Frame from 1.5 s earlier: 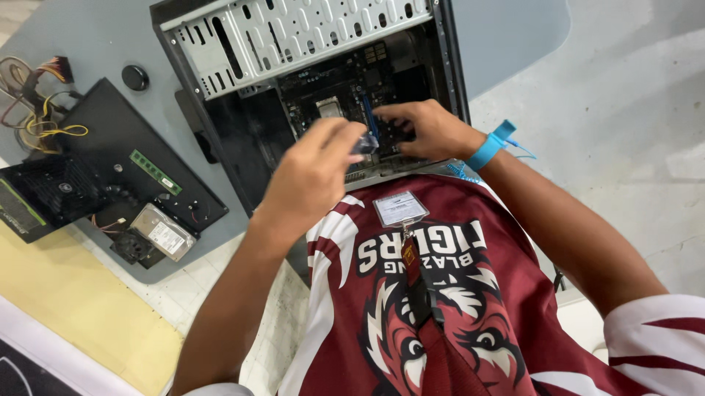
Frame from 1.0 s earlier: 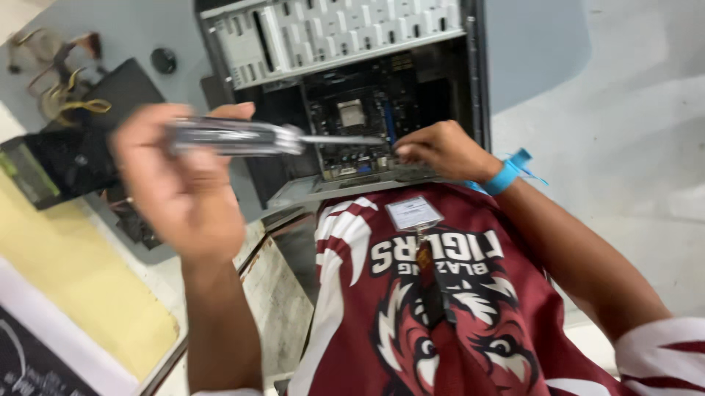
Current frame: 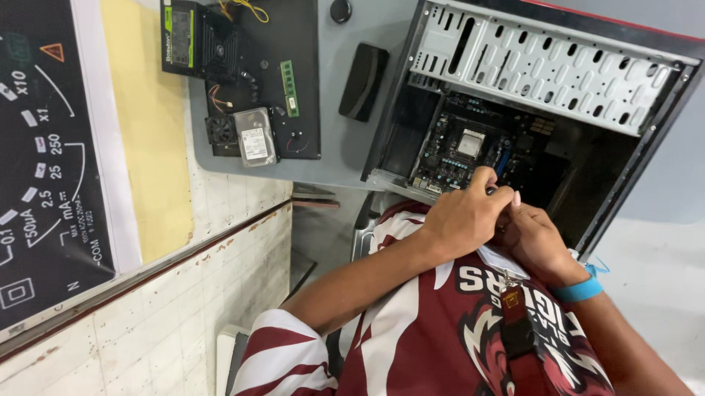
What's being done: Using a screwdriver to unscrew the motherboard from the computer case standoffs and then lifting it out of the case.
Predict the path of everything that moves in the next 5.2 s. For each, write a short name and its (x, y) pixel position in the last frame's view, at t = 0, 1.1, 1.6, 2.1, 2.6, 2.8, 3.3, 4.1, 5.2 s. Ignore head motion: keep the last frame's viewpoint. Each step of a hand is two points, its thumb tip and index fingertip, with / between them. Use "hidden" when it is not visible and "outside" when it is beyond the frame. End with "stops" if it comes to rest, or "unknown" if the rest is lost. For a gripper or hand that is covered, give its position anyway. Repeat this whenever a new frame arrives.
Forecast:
clear-handled screwdriver: (496, 195) (324, 148) (402, 135) (424, 168) (413, 175) (413, 176) (413, 178) (424, 179) (420, 156)
left hand: (498, 212)/(507, 207) (338, 144)/(330, 146) (402, 136)/(374, 95) (416, 185)/(411, 167) (410, 192)/(407, 177) (411, 194)/(406, 179) (410, 197)/(407, 182) (417, 202)/(422, 193) (431, 165)/(437, 150)
right hand: (518, 202)/(496, 227) (504, 177)/(527, 176) (506, 184)/(520, 183) (506, 185)/(525, 178) (507, 181)/(525, 175) (509, 181)/(526, 175) (509, 181)/(526, 175) (509, 180)/(526, 172) (416, 172)/(419, 182)

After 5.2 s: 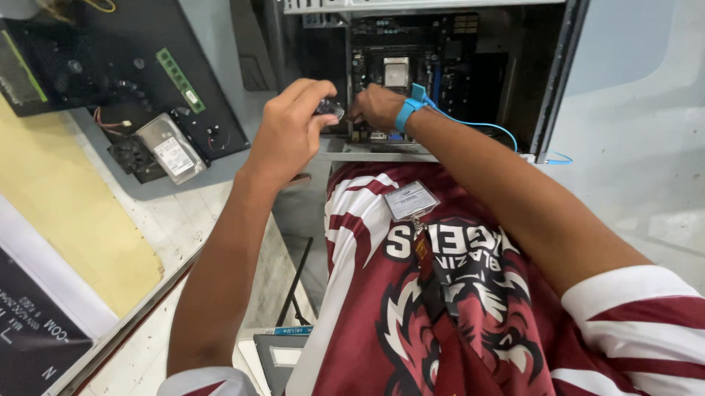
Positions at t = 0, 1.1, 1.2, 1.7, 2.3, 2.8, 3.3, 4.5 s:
clear-handled screwdriver: (334, 110) (333, 107) (332, 107) (341, 123) (333, 128) (329, 127) (335, 133) (352, 136)
left hand: (338, 121)/(338, 101) (313, 114)/(335, 101) (311, 114)/(336, 100) (361, 136)/(336, 122) (364, 142)/(314, 134) (352, 141)/(312, 130) (353, 147)/(319, 140) (349, 152)/(343, 144)
right hand: (345, 126)/(353, 135) (371, 118)/(364, 132) (369, 119)/(366, 130) (348, 131)/(351, 133) (340, 137)/(352, 135) (339, 140)/(345, 139) (344, 131)/(334, 136) (349, 154)/(331, 138)

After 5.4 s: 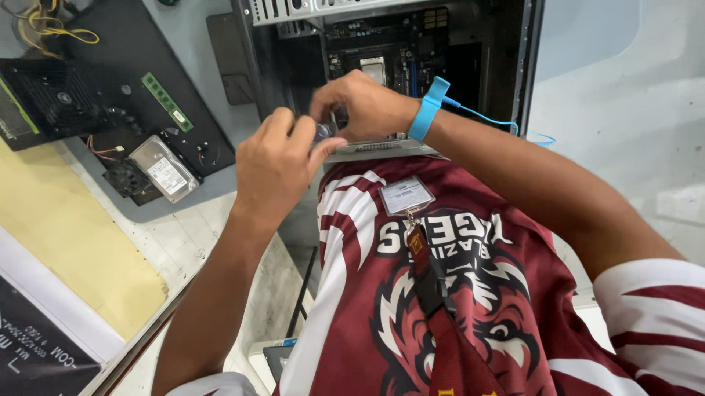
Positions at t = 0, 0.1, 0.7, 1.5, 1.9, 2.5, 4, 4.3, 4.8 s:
clear-handled screwdriver: (324, 131) (322, 131) (326, 131) (318, 132) (322, 134) (317, 130) (290, 138) (295, 128) (296, 124)
left hand: (344, 149)/(305, 143) (347, 155)/(307, 139) (331, 153)/(319, 138) (346, 153)/(297, 139) (348, 159)/(308, 135) (302, 148)/(310, 129) (277, 163)/(277, 142) (262, 143)/(267, 121) (266, 136)/(268, 113)
right hand: (329, 153)/(314, 134) (329, 151)/(320, 133) (332, 150)/(315, 138) (328, 154)/(314, 130) (328, 152)/(312, 138) (345, 138)/(305, 107) (337, 122)/(325, 121) (340, 124)/(334, 129) (341, 124)/(340, 136)

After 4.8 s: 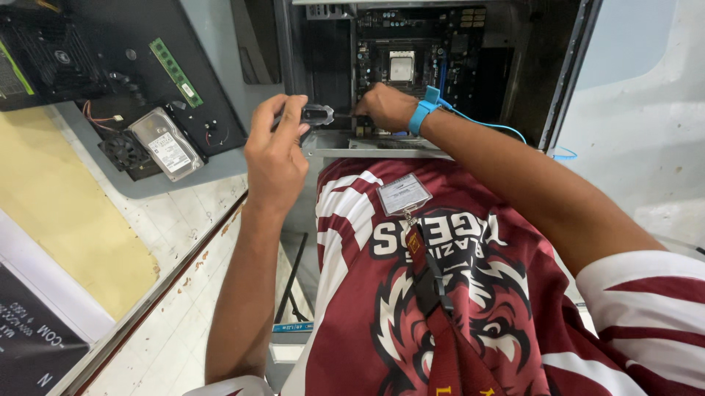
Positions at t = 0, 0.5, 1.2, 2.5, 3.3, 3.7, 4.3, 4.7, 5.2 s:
clear-handled screwdriver: (324, 114) (332, 119) (334, 123) (350, 113) (354, 121) (351, 109) (351, 127) (348, 125) (344, 123)
left hand: (302, 127)/(308, 103) (313, 134)/(326, 114) (318, 139)/(328, 123) (321, 148)/(354, 130) (338, 146)/(360, 124) (364, 154)/(358, 115) (335, 134)/(351, 121) (354, 141)/(369, 123) (363, 147)/(334, 130)
right hand: (363, 117)/(359, 129) (359, 124)/(361, 132) (359, 118)/(349, 124) (363, 119)/(363, 123) (353, 124)/(350, 130) (348, 124)/(348, 128) (355, 125)/(359, 131) (358, 128)/(359, 132) (361, 129)/(353, 136)

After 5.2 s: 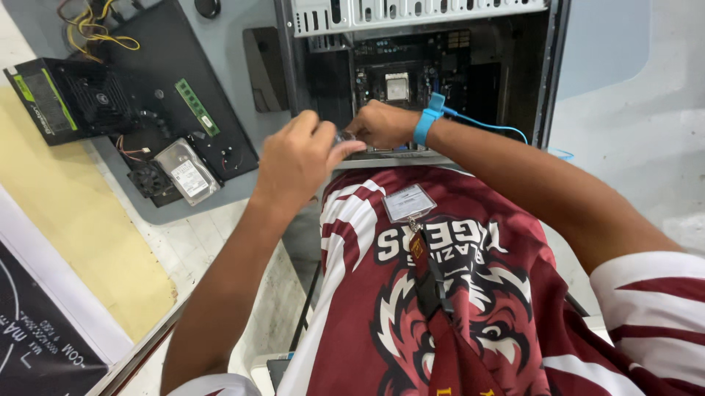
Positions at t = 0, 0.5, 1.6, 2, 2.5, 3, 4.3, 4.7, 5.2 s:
clear-handled screwdriver: (343, 137) (336, 134) (355, 132) (338, 150) (349, 155) (332, 149) (338, 142) (334, 143) (337, 137)
left hand: (358, 153)/(331, 140) (362, 151)/(322, 135) (351, 162)/(355, 120) (353, 165)/(331, 177) (356, 181)/(346, 163) (338, 144)/(330, 193) (323, 175)/(334, 148) (316, 181)/(326, 148) (318, 174)/(335, 141)
right hand: (360, 145)/(353, 152) (349, 150)/(362, 146) (357, 147)/(362, 150) (353, 161)/(356, 160) (366, 153)/(364, 156) (362, 134)/(345, 136) (353, 138)/(360, 138) (359, 137)/(352, 137) (363, 138)/(353, 138)

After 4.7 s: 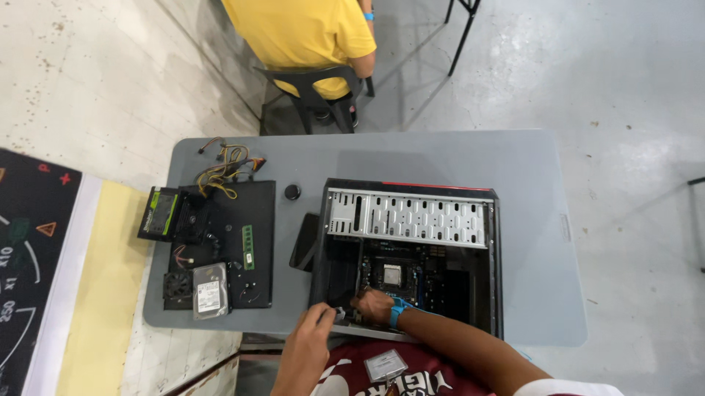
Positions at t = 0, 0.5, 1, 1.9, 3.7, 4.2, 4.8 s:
left hand: (317, 340)/(335, 317) (321, 336)/(343, 315) (322, 337)/(344, 314) (324, 337)/(347, 316) (319, 324)/(328, 317) (318, 334)/(332, 310) (335, 321)/(347, 305)

